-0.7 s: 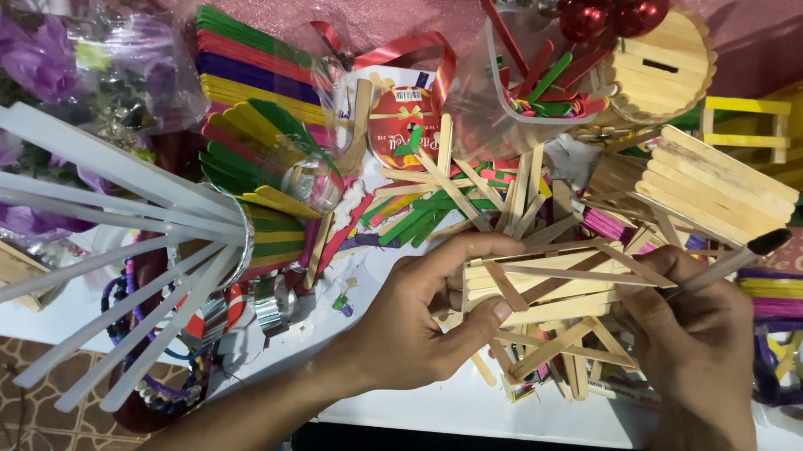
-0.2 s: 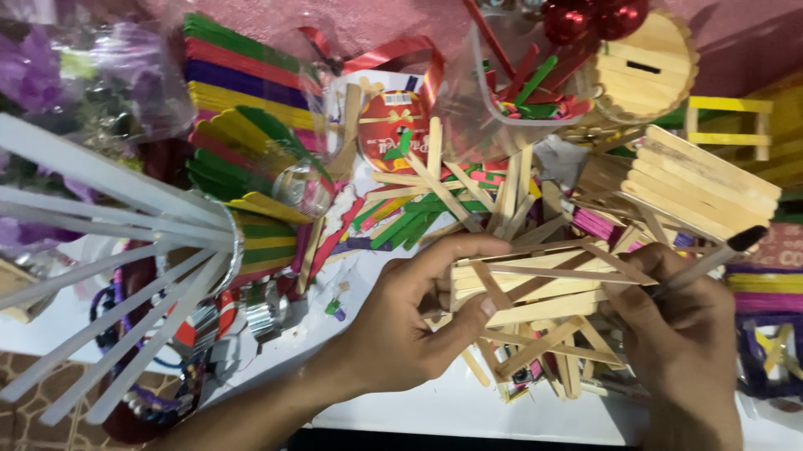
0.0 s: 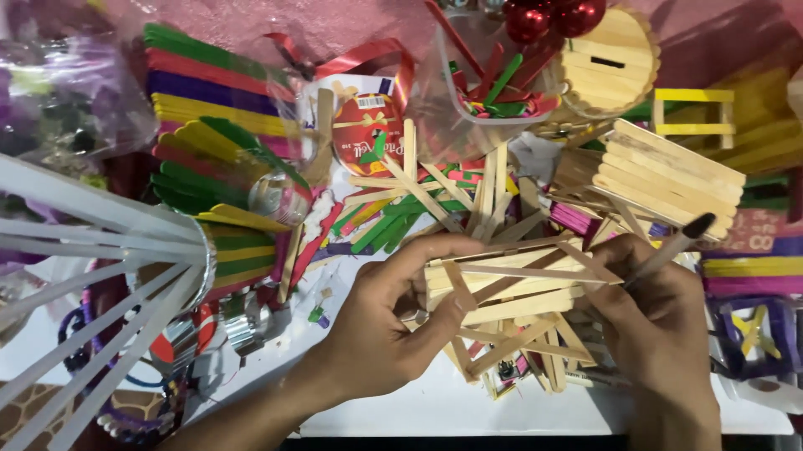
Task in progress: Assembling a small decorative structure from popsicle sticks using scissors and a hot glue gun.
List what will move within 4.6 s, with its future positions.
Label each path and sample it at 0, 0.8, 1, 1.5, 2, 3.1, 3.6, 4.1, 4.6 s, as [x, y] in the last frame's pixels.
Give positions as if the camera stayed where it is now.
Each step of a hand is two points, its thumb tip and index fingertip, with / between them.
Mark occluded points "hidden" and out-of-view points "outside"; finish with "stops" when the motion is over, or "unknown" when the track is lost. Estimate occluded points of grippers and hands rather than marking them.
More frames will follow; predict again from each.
popsicle stick house structure: [512, 298] [512, 300] [507, 297] [509, 294] [511, 294] [508, 290] stops
pen with black cap: [671, 248] [668, 243] [664, 242] [658, 247] [663, 245] [660, 246] [640, 255] [670, 247] [676, 259]
left hand: [460, 298]/[481, 251] [465, 297]/[483, 257] [464, 293]/[480, 254] [462, 293]/[476, 252] [464, 294]/[479, 252] [463, 289]/[477, 251] [458, 281]/[468, 244] stops
right hand: [593, 281]/[592, 292] [585, 281]/[582, 279] [586, 281]/[579, 274] [581, 278]/[585, 284] [578, 278]/[586, 284] [573, 271]/[578, 286] [569, 286]/[575, 291] [581, 278]/[581, 287] [581, 286]/[582, 296]

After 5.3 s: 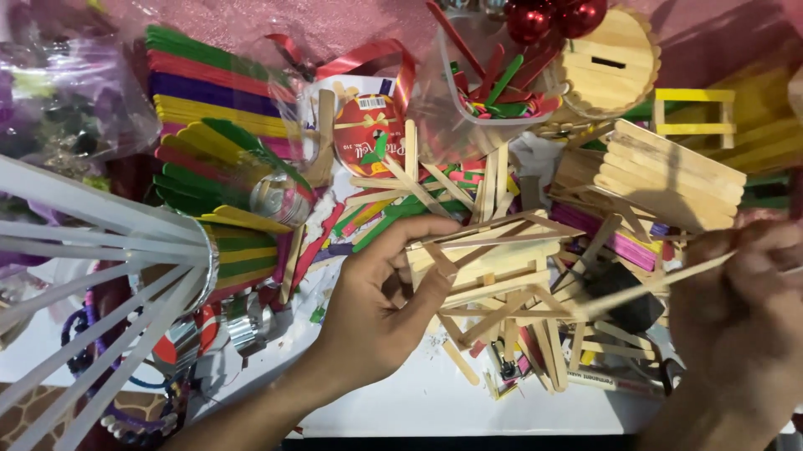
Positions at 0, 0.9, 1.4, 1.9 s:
popsicle stick house structure: [489, 271] [457, 236] [466, 250] [502, 295]
pen with black cap: hidden [568, 271] [628, 261] [711, 248]
plain wooden popsicle stick: hidden hidden [626, 252] [551, 300]
left hand: [449, 268]/[459, 229] [416, 242]/[412, 199] [425, 259]/[428, 216] [453, 288]/[468, 253]
right hand: [726, 254]/[744, 265] [546, 296]/[570, 279] [670, 276]/[674, 266] [605, 289]/[622, 277]

